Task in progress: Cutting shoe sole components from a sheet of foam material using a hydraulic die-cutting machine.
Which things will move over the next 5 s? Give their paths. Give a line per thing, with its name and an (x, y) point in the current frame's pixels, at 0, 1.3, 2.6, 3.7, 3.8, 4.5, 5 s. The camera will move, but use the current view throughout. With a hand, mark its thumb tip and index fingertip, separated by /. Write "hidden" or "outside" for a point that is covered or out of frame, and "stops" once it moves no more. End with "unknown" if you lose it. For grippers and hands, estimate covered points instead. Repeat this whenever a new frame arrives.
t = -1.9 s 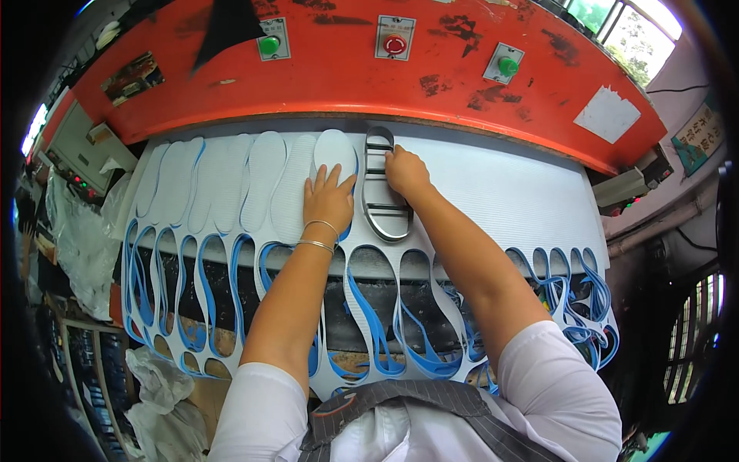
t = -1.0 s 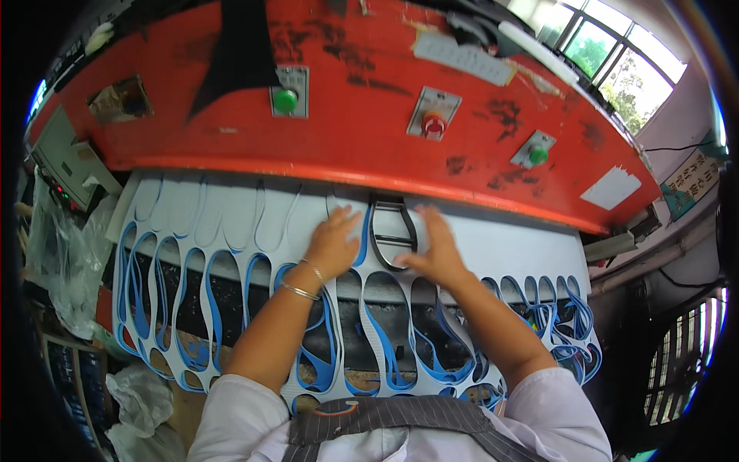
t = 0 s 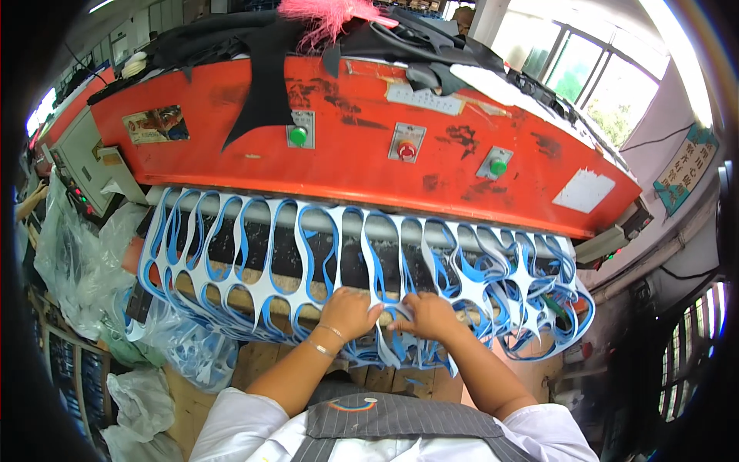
sole-shaped metal cutting die: hidden (410, 205) (434, 206) (449, 208) stops
white and blue foam sheet: (358, 254) (411, 237) (411, 237) (411, 237) (411, 237) (424, 260) (429, 239)
left hand: (382, 307)/(366, 308) (415, 252)/(405, 243) (403, 202)/(405, 189) (337, 119)/(330, 134) (360, 132)/(352, 146) (441, 302)/(431, 304) (447, 290)/(431, 292)
right hand: (390, 328)/(410, 305) (419, 235)/(413, 230) (435, 232)/(440, 209) (511, 167)/(516, 169) (514, 180)/(519, 180) (472, 311)/(481, 291) (480, 242)/(474, 229)

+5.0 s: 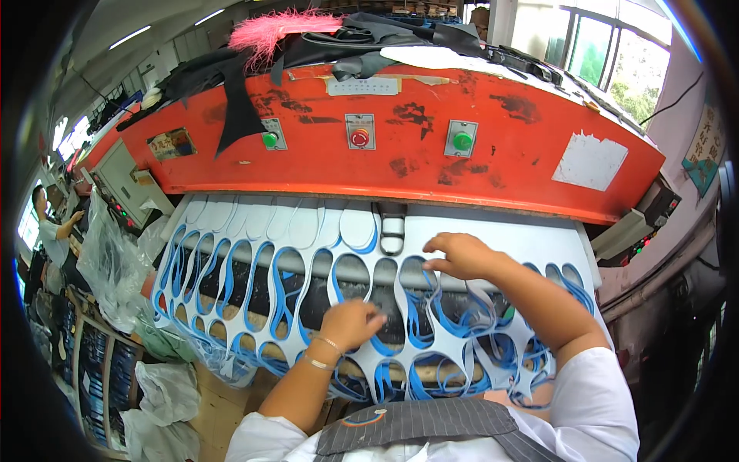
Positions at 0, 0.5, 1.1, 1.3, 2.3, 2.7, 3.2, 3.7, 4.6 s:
sole-shaped metal cutting die: (391, 226) (387, 224) (387, 224) (386, 226) (418, 227) (418, 238) (410, 198) (411, 216) (413, 242)
white and blue foam sheet: (364, 266) (356, 254) (356, 254) (356, 254) (356, 254) (351, 259) (356, 223) (364, 245) (366, 275)
left hand: (386, 319)/(373, 319) (394, 275)/(385, 269) (394, 268)/(385, 257) (393, 272)/(373, 251) (397, 252)/(400, 235) (395, 245)/(396, 232) (270, 132)/(268, 145) (376, 298)/(366, 298) (414, 289)/(412, 281)
right hand: (424, 269)/(428, 253) (396, 271)/(397, 264) (383, 237)/(377, 235) (384, 237)/(383, 234) (418, 277)/(428, 243) (421, 276)/(432, 236) (442, 152)/(451, 152) (416, 306)/(442, 292) (422, 291)/(421, 284)

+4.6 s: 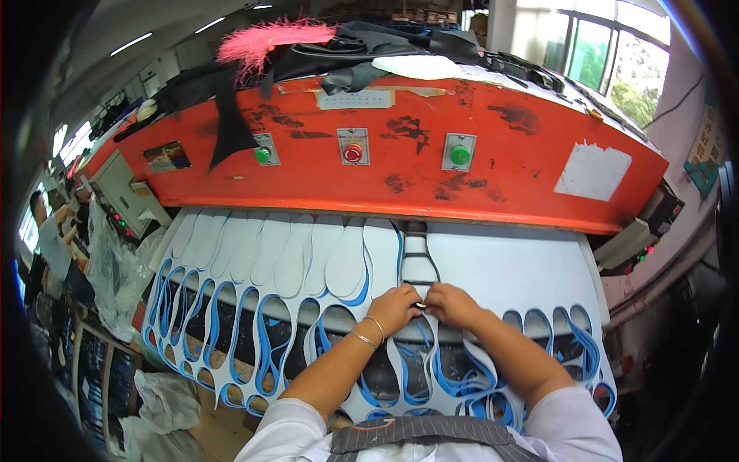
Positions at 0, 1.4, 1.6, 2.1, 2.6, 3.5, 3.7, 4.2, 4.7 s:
sole-shaped metal cutting die: (418, 261) (428, 261) (464, 196) (451, 254) (450, 258) hidden hidden (456, 267) (451, 300)
white and blue foam sheet: (358, 303) (358, 303) (358, 303) (358, 303) (374, 298) (351, 295) (360, 307) (362, 311) (398, 347)
left hand: (419, 311)/(416, 303) (434, 305)/(410, 270) (423, 287)/(400, 279) (428, 245)/(426, 228) (426, 246)/(426, 228) (339, 295)/(334, 303) (397, 388)/(373, 386) (407, 396)/(381, 395) (446, 354)/(442, 339)
right hand: (427, 312)/(427, 305) (420, 253)/(411, 249) (464, 188)/(462, 189) (451, 273)/(463, 239) (449, 312)/(458, 277) (471, 317)/(486, 304) (464, 379)/(477, 343) (469, 401)/(472, 363) (450, 348)/(448, 339)

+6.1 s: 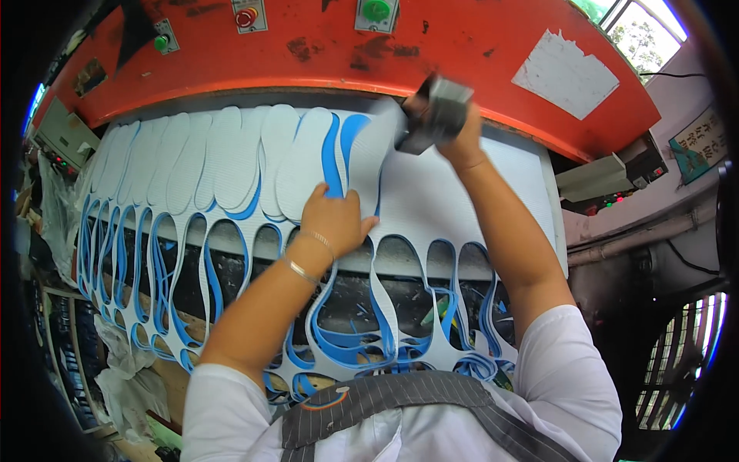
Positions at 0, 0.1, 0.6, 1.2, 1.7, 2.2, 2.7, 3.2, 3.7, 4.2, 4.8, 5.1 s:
sole-shaped metal cutting die: (433, 115) (438, 114) (415, 180) (421, 167) (413, 132) (413, 132) (413, 132) (408, 134) (421, 144) (408, 142) (413, 139) (456, 83)
white and blue foam sheet: (294, 229) (294, 229) (294, 229) (279, 193) (264, 184) (282, 199) (288, 177) (286, 197) stops
left hand: (372, 223)/(347, 203) (380, 214)/(363, 196) (376, 216)/(381, 192) (363, 156)/(357, 129) (148, 97)/(134, 84) (400, 279)/(387, 265) (388, 272)/(368, 275) (407, 197)/(402, 189) (429, 204)/(423, 198) (420, 145)/(416, 147) (420, 178)/(412, 152) (418, 182)/(399, 169)
right hand: (417, 107)/(412, 102) (441, 99)/(434, 95) (415, 251)/(427, 197) (424, 211)/(442, 157) (373, 59)/(404, 41) (428, 299)/(447, 265) (418, 298)/(444, 266) (418, 198)/(417, 190) (438, 205)/(438, 200) (409, 153)/(373, 126) (399, 130)/(397, 127) (459, 75)/(457, 77)

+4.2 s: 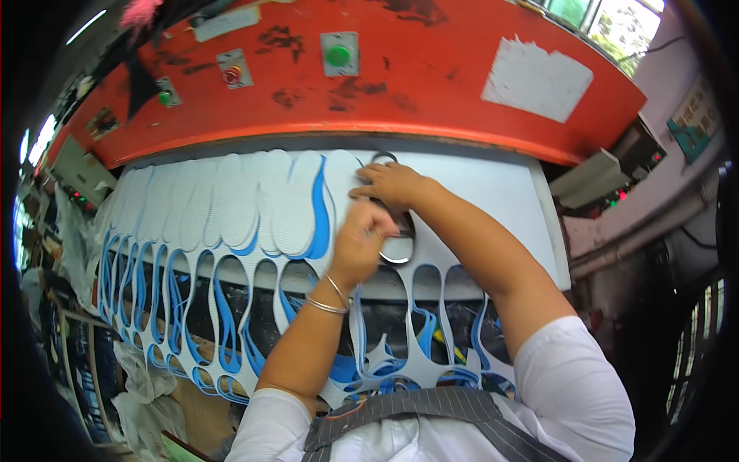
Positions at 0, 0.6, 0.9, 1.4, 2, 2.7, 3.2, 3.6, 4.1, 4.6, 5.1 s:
sole-shaped metal cutting die: (390, 210) (396, 205) (436, 139) (425, 206) (420, 207) hidden hidden (435, 158) (426, 164) (434, 152) (416, 198)
white and blue foam sheet: (283, 260) (283, 260) (283, 260) (283, 260) (283, 251) (251, 200) (303, 229) (341, 209) (341, 219) stops
left hand: (392, 225)/(388, 227) (400, 253)/(390, 227) (402, 253)/(383, 239) (394, 190)/(394, 172) (377, 183)/(378, 172) (159, 148)/(150, 130) (399, 307)/(394, 301) (380, 294)/(366, 299) (412, 230)/(416, 213) (428, 198)/(422, 200) (429, 249)/(424, 244)
right hand: (394, 220)/(353, 195) (381, 197)/(379, 194) (437, 132)/(436, 132) (425, 215)/(441, 179) (428, 259)/(437, 213) (360, 120)/(378, 104) (419, 340)/(434, 313) (419, 338)/(437, 308) (417, 231)/(419, 219) (428, 202)/(433, 204) (415, 196)/(392, 189)

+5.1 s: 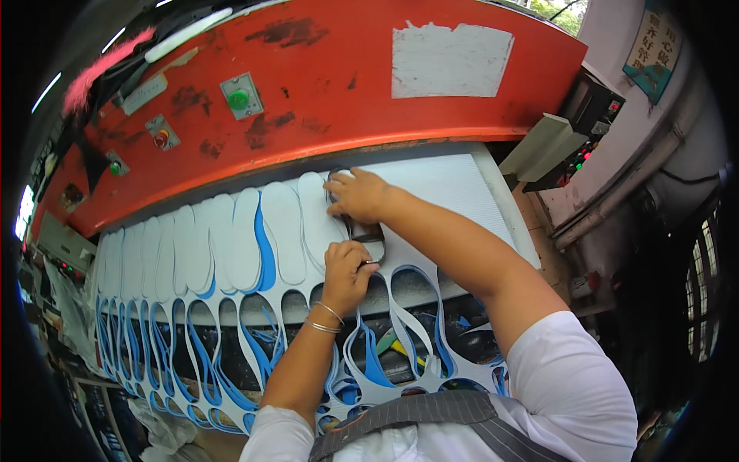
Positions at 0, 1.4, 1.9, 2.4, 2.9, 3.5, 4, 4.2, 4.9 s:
sole-shaped metal cutting die: (356, 217) (405, 215) (410, 220) (397, 174) (397, 174) (397, 174) (397, 204) (405, 198) (397, 218)
white and blue foam sheet: (254, 297) (254, 297) (224, 300) (246, 255) (247, 281) (274, 238) (294, 286) stops
left hand: (374, 267)/(367, 263) (380, 250)/(381, 225) (286, 205)/(283, 185) (113, 211)/(102, 202) (336, 323)/(329, 321) (320, 324)/(294, 339) (406, 262)/(400, 252) (417, 244)/(410, 241) (418, 253)/(412, 249)
right hand: (356, 215)/(332, 213) (416, 276)/(418, 231) (418, 265)/(416, 193) (237, 150)/(249, 135) (371, 351)/(384, 310) (389, 334)/(370, 294) (415, 269)/(419, 259) (424, 244)/(424, 239) (396, 213)/(367, 198)

